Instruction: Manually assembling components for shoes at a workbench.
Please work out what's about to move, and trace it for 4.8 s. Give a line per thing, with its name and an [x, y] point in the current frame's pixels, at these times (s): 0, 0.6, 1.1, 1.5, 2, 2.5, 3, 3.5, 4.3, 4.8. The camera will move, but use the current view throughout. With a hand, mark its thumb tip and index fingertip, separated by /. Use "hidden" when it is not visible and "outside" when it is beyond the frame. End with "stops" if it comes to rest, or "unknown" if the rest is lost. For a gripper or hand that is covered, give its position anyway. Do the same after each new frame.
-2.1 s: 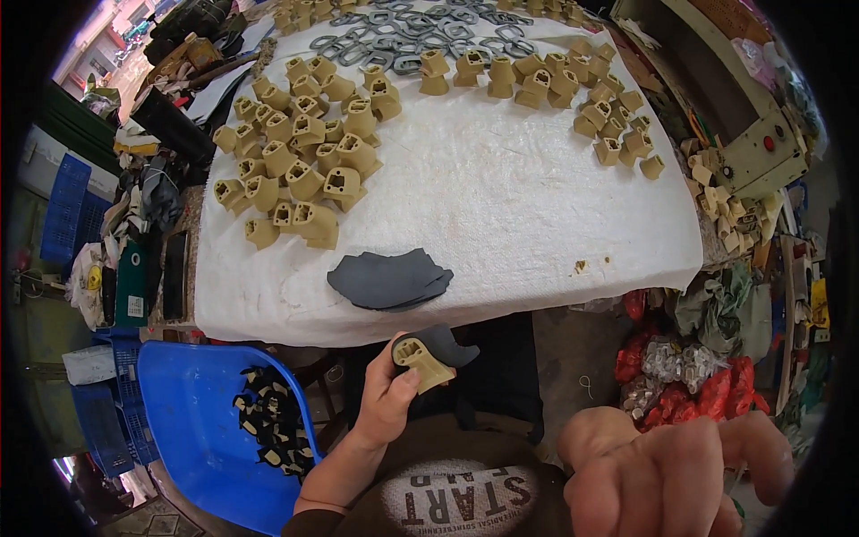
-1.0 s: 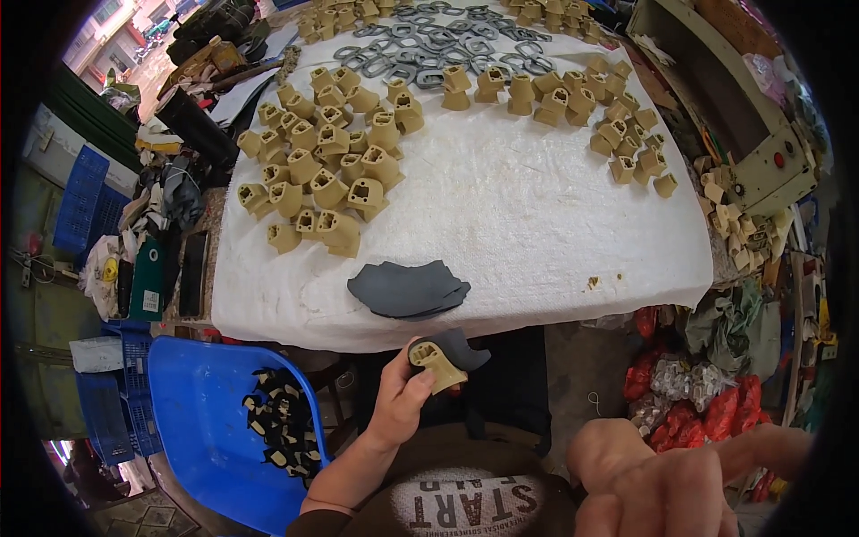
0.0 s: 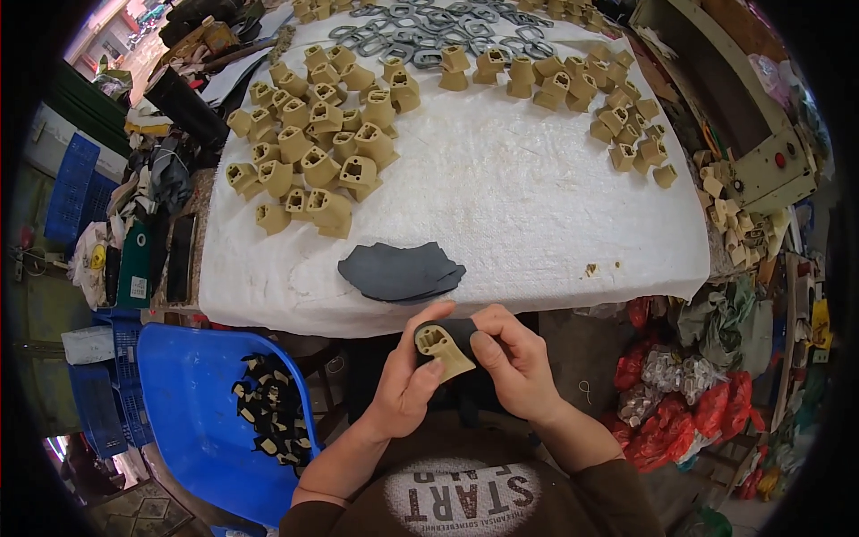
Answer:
tan plastic shoe heel: [443, 350] [435, 341] [437, 339] [461, 358] [454, 346] [459, 351] [477, 354] [465, 356] [463, 349] [444, 330]
dark grey heel cover piece: [456, 330] [418, 340] [449, 331] [473, 353] [465, 336] [455, 365] [460, 350] [459, 346] [456, 338] [428, 323]
left hand: [440, 357]/[445, 311] [441, 348]/[436, 320] [434, 345]/[441, 303] [462, 364]/[468, 308] [425, 317]/[479, 314] [447, 323]/[483, 338] [453, 356]/[481, 323] [460, 357]/[461, 328] [460, 362]/[468, 320] [451, 343]/[423, 284]
right hand: [470, 346]/[466, 331] [463, 355]/[457, 331] [494, 353]/[481, 316] [474, 380]/[454, 306] [476, 364]/[466, 339] [468, 359]/[472, 344] [467, 385]/[459, 329] [471, 362]/[447, 337] [492, 341]/[444, 324] [472, 348]/[472, 302]

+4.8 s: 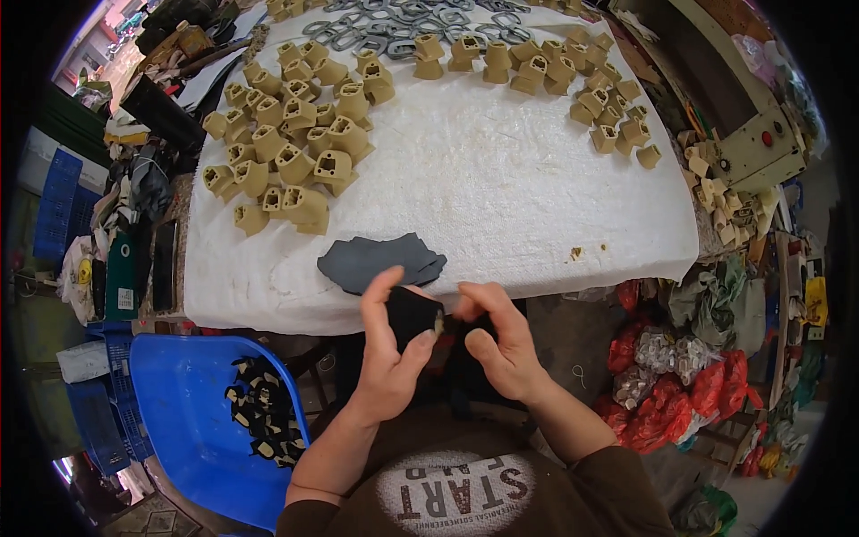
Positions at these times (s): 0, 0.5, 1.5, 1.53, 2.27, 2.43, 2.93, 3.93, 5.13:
tan plastic shoe heel: [427, 322] [440, 327] [452, 339] [450, 340] [256, 377] hidden hidden hidden hidden
dark grey heel cover piece: [409, 315] [436, 309] [454, 318] [452, 318] [255, 373] hidden hidden hidden hidden
dark grey heel cover piece: [380, 260] [380, 260] [380, 260] [380, 260] [380, 260] [378, 264] [370, 261] [410, 246] [486, 217]
left hand: [435, 335]/[403, 276] [434, 332]/[432, 287] [441, 333]/[456, 309] [439, 331]/[454, 308] [264, 376]/[247, 363] [264, 405]/[236, 394] [242, 371]/[217, 356] [407, 297]/[394, 262] [385, 272]/[390, 258]
right hand: [456, 339]/[454, 291] [458, 331]/[437, 288] [475, 320]/[434, 313] [476, 319]/[433, 313] [427, 288]/[424, 268] [417, 284]/[411, 264] [394, 266]/[395, 260] [482, 258]/[484, 251] [514, 235]/[516, 235]

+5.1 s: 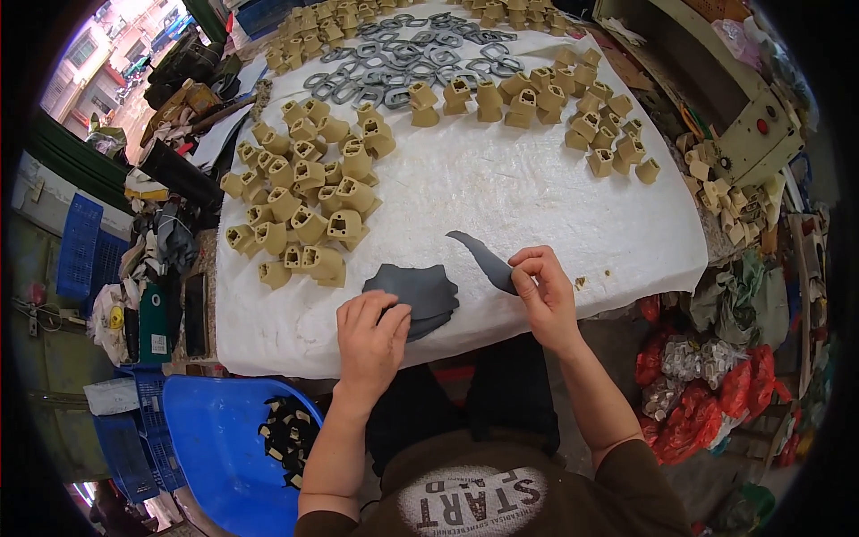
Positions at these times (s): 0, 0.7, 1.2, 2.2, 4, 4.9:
dark grey heel cover piece: [486, 260] [409, 293] [424, 242] [401, 300] [390, 304] [390, 304]
dark grey heel cover piece: hidden hidden [411, 305] [391, 343] [421, 324] [428, 309]
left hand: [399, 318]/[402, 306] [409, 347]/[412, 318] [412, 349]/[415, 320] [369, 351]/[369, 333] [397, 337]/[402, 319] [397, 308]/[413, 288]
right hand: [514, 274]/[516, 274] [429, 300]/[428, 291] [437, 256]/[443, 254] [426, 295]/[426, 287] [444, 298]/[438, 277] [614, 174]/[634, 135]

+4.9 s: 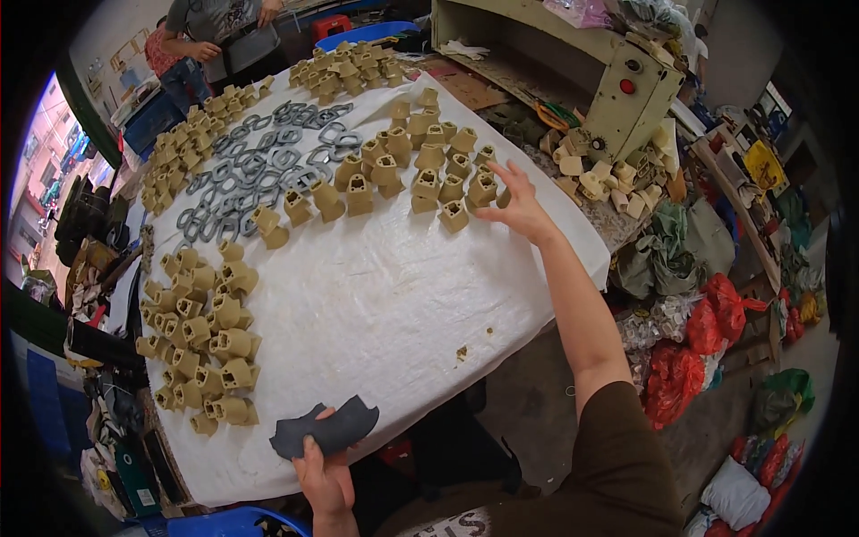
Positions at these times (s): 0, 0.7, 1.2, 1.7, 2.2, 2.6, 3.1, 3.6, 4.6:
dark grey heel cover piece: [326, 428] [332, 431] [302, 433] [294, 443] [290, 447] [297, 454] [322, 464] [325, 462] [322, 475]
tan plastic shoe heel: [505, 199] [493, 187] [434, 238] [382, 289] [334, 337] [373, 378] [374, 396] [399, 382] [342, 506]
tan plastic shoe heel: hidden hidden [411, 247] [326, 341] [315, 352] stops
left hand: [299, 436]/[309, 412] [311, 439]/[316, 415] [271, 442]/[285, 420] [259, 457]/[272, 436] [258, 464]/[269, 443] [271, 467]/[285, 444] [295, 467]/[312, 444] [305, 468]/[319, 439] [315, 482]/[324, 449]
right hand: [479, 216]/[490, 165] [481, 199]/[498, 174] [409, 261]/[424, 222] [341, 360]/[343, 308] [341, 320]/[347, 304] [381, 351]/[396, 343] [385, 397]/[375, 366] [410, 364]/[411, 355] [363, 514]/[342, 484]

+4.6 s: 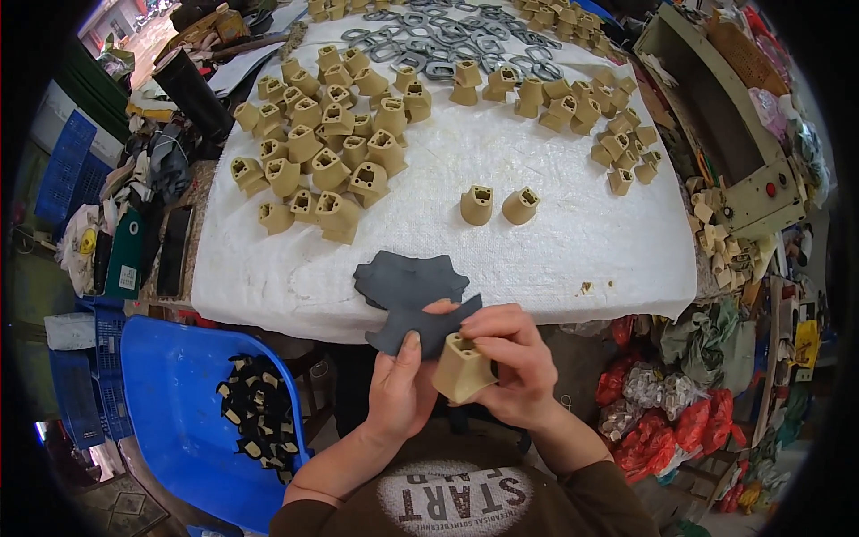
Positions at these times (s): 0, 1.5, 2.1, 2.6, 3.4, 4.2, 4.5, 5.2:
dark grey heel cover piece: [421, 329] [445, 337] [445, 370] [456, 355] [449, 374] [420, 363] [415, 347] [460, 354]
tan plastic shoe heel: [463, 369] [456, 342] [464, 366] [476, 355] [474, 369] [440, 363] [430, 345] [460, 375]
left hand: [411, 334]/[437, 302] [436, 354]/[444, 317] [448, 365]/[473, 356] [443, 363]/[449, 339] [447, 386]/[445, 363] [450, 373]/[443, 345] [443, 356]/[433, 333] [466, 381]/[461, 325]
right hand: [447, 393]/[476, 343] [458, 364]/[468, 342] [453, 397]/[461, 353] [457, 389]/[468, 341] [466, 392]/[465, 359] [469, 356]/[466, 355] [457, 368]/[454, 343] [474, 394]/[452, 327]

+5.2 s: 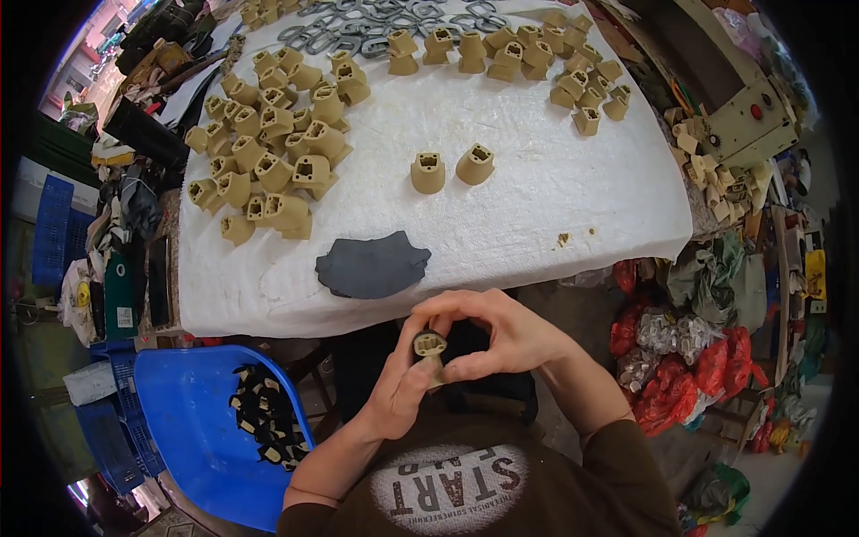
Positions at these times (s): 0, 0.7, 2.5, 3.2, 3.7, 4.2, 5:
dark grey heel cover piece: [427, 332] [425, 315] [434, 363] [432, 295] [409, 315] [423, 345] [318, 333]
tan plastic shoe heel: [431, 354] [426, 340] [443, 368] [422, 310] [421, 331] [440, 357] [328, 347]
left hand: [431, 360]/[430, 300] [403, 310]/[449, 336] [444, 381]/[454, 328] [432, 334]/[394, 282] [416, 341]/[416, 295] [435, 354]/[444, 320] [310, 351]/[318, 324]
right hand: [448, 373]/[414, 305] [438, 339]/[431, 326] [421, 342]/[433, 359] [431, 323]/[425, 270] [442, 328]/[428, 296] [436, 339]/[415, 335] [413, 306]/[400, 282]

